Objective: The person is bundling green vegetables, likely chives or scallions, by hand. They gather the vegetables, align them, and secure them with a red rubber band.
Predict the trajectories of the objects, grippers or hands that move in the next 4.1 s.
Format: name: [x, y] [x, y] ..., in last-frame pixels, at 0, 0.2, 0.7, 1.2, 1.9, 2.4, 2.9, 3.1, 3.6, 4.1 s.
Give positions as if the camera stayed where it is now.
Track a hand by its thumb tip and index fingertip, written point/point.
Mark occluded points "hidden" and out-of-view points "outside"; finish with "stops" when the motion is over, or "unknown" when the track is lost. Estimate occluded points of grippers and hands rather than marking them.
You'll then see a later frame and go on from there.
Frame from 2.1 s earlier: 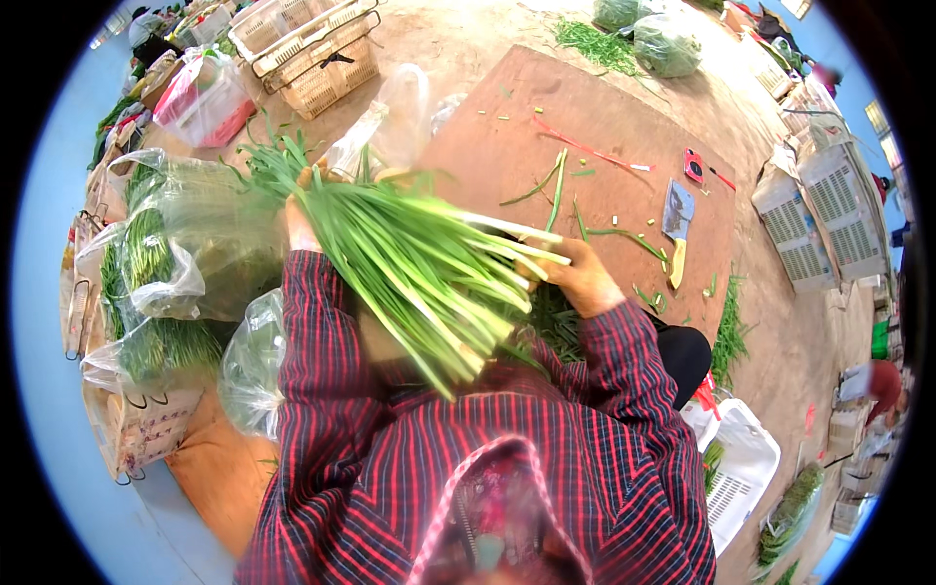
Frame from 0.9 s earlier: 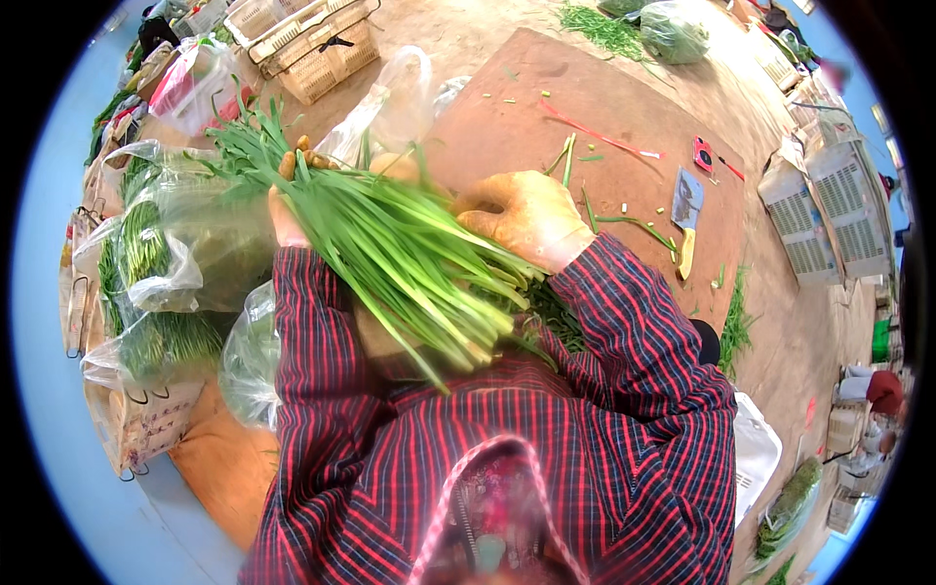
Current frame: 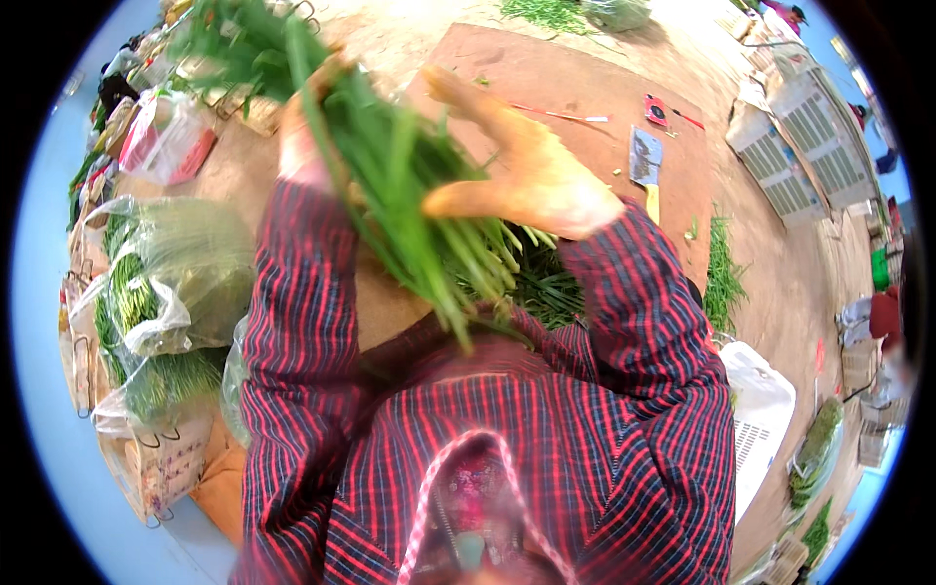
bunch of green garlic stalks: [380, 161] [494, 85] [680, 106] [628, 105] [695, 226] [689, 231] [686, 238] [696, 235] [698, 235] [692, 246]
left hand: [334, 64]/[345, 57] [524, 10]/outside [691, 86]/[671, 20] [609, 103]/[625, 108] [507, 148]/[496, 114] [618, 235]/[627, 206] [417, 276]/[421, 274] [604, 215]/[610, 178] [645, 224]/[650, 212] [548, 261]/[546, 255]
right hand: [434, 203]/[449, 80] [479, 140]/[534, 27] [649, 90]/[663, 81] [604, 140]/[627, 103] [762, 224]/[747, 208] [753, 214]/[735, 203] [761, 229]/[742, 209] [762, 224]/[745, 205] [760, 220]/[738, 201] [768, 233]/[754, 216]

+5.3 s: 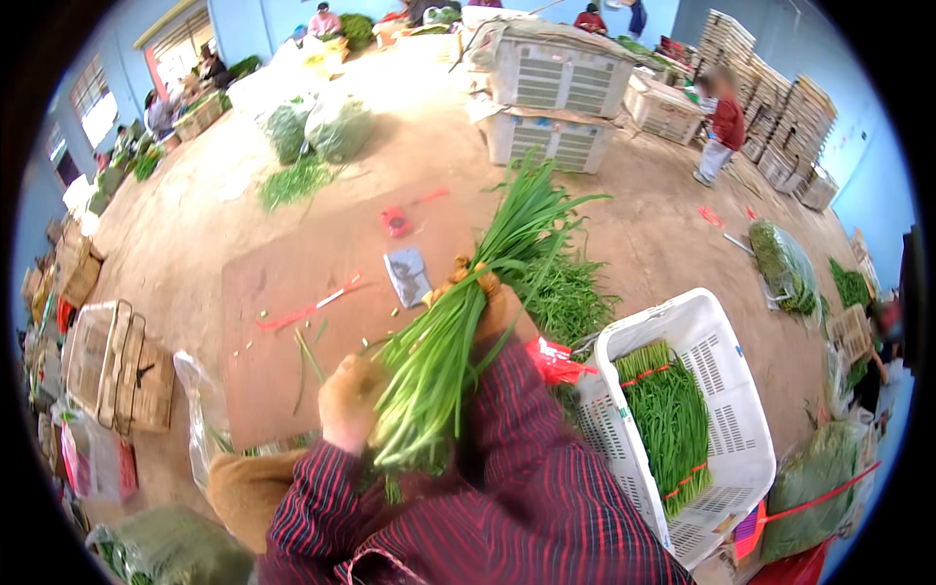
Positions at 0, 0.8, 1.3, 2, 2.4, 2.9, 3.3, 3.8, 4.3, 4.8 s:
bunch of green garlic stalks: [465, 304] [481, 307] [484, 315] [477, 320] [470, 335] [476, 336] [485, 334] [487, 335] [490, 336] [459, 333]
left hand: [381, 382]/[379, 377] [304, 462]/[300, 445] [430, 361]/[425, 341] [389, 396]/[385, 387] [379, 415]/[374, 404] [382, 418]/[383, 414] [331, 398]/[329, 406] [387, 355]/[398, 359] [351, 418]/[363, 424] [440, 391]/[405, 326]
right hand: [486, 268]/[463, 259] [519, 268]/[491, 255] [511, 268]/[482, 258] [510, 264]/[481, 256] [513, 261]/[487, 251] [513, 263]/[488, 255] [524, 258]/[499, 252] [526, 261]/[499, 251] [539, 259]/[516, 250] [483, 272]/[456, 261]

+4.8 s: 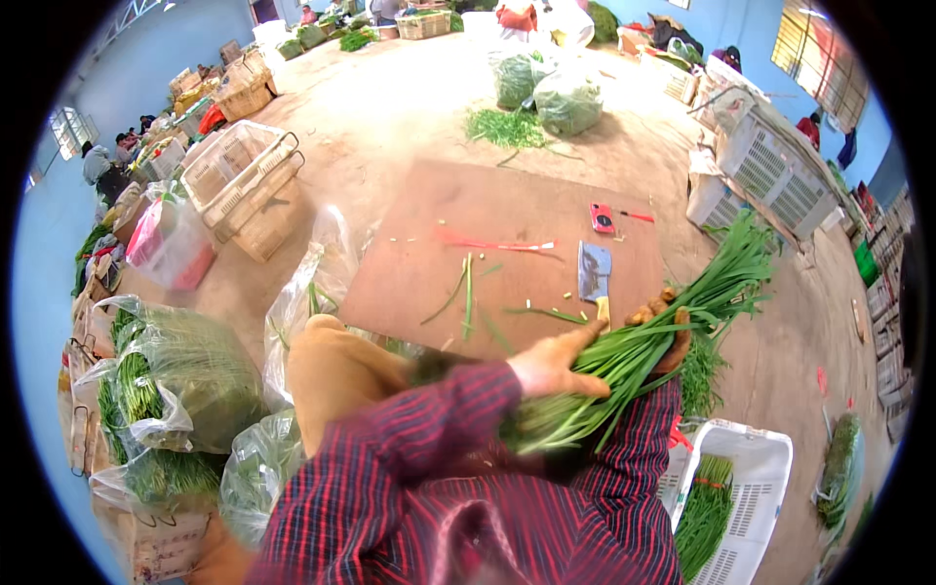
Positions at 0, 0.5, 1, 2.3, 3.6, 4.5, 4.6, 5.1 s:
bunch of green garlic stalks: [636, 348] [582, 233] [621, 212] [348, 335] [384, 336] [408, 339] [405, 334] [388, 337]
left hand: [595, 386]/[592, 313] [558, 295]/[564, 256] [521, 266]/[518, 214] [327, 338]/[371, 292] [406, 347]/[429, 332] [404, 364]/[445, 334] [402, 366]/[442, 328] [401, 366]/[430, 320]
right hand: [682, 311]/[666, 289] [548, 257]/[550, 244] [575, 220]/[582, 206] [497, 347]/[494, 316] [444, 438]/[448, 413] [451, 405]/[460, 388] [453, 408]/[461, 391] [449, 410]/[454, 400]

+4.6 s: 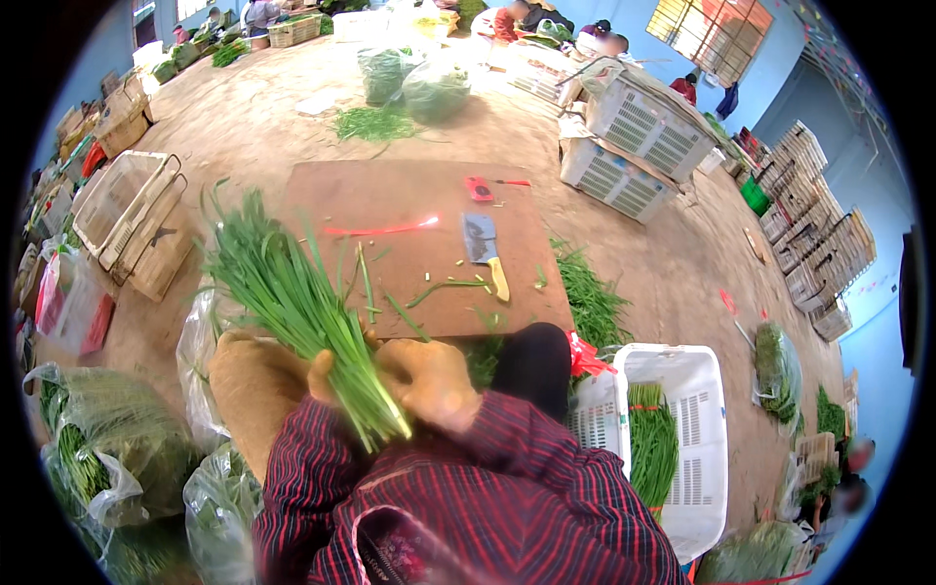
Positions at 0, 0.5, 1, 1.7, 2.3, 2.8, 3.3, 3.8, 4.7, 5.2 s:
bunch of green garlic stalks: [319, 322] [304, 327] [270, 336] [470, 286] [502, 297] [507, 303] [528, 302] [522, 296] [521, 301] [545, 300]
left hand: [324, 352]/[351, 309] [324, 351]/[338, 303] [275, 337]/[284, 295] [452, 334]/[445, 274] [405, 347]/[400, 321] [424, 308]/[429, 314] [342, 415]/[335, 406] [454, 367]/[458, 349] [424, 367]/[422, 368] [216, 367]/[215, 364]
right hand: [384, 377]/[386, 360] [381, 380]/[382, 369] [434, 388]/[426, 372] [472, 283]/[456, 269] [523, 280]/[498, 269] [528, 289]/[495, 259] [557, 292]/[526, 260] [531, 290]/[501, 262] [550, 286]/[516, 258] [575, 283]/[552, 268]

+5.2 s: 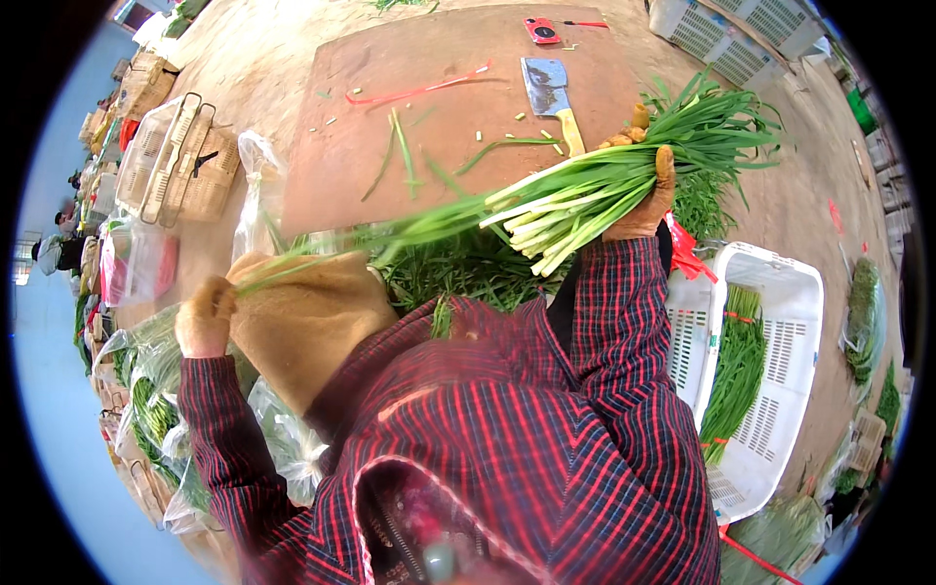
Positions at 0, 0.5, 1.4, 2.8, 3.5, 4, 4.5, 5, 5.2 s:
bunch of green garlic stalks: [629, 173] [654, 178] [637, 171] [623, 167] [604, 171] [543, 188] [538, 192] [543, 143] [507, 82]
thin green stalk: [380, 241] [331, 254] [298, 350] [304, 424] hidden hidden hidden hidden hidden
single leafy green stalk: [439, 222] [421, 194] [446, 326] hidden [157, 171] hidden hidden hidden hidden
left hand: [234, 293]/[233, 290] [183, 310]/[183, 306] [204, 422]/[206, 417] [452, 292]/[452, 293] [234, 173]/[252, 166] [478, 228]/[485, 221] [482, 239]/[494, 212] [465, 230]/[445, 155] [512, 209]/[464, 101]
right hand: [672, 154]/[638, 128] [695, 164]/[666, 128] [679, 155]/[645, 129] [656, 152]/[623, 116] [611, 162]/[580, 151] [537, 178]/[520, 165] [533, 177]/[516, 165] [524, 162]/[516, 122] [451, 131]/[464, 84]

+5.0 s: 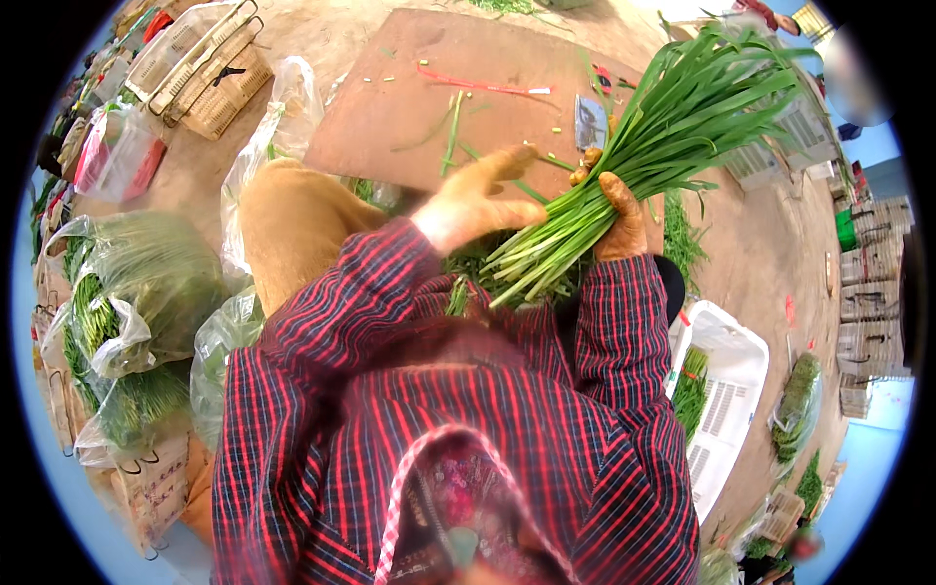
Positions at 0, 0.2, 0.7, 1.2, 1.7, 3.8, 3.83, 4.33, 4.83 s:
bunch of green garlic stalks: [622, 173] [619, 118] [544, 108] [436, 96] [359, 159] [360, 154] [361, 154] [343, 159] [323, 160]
left hand: [540, 215]/[532, 149] [579, 213]/[565, 114] [546, 138]/[552, 137] [454, 97]/[468, 79] [349, 146]/[367, 113] [375, 146]/[382, 134] [376, 147]/[382, 134] [338, 143]/[345, 134] [294, 144]/[299, 134]
right hand: [607, 180]/[601, 149] [572, 134]/[589, 104] [534, 124]/[536, 106] [536, 81]/[538, 32] [532, 163]/[518, 141] [470, 219]/[469, 202] [470, 221]/[469, 202] [489, 236]/[487, 221] [560, 260]/[555, 239]

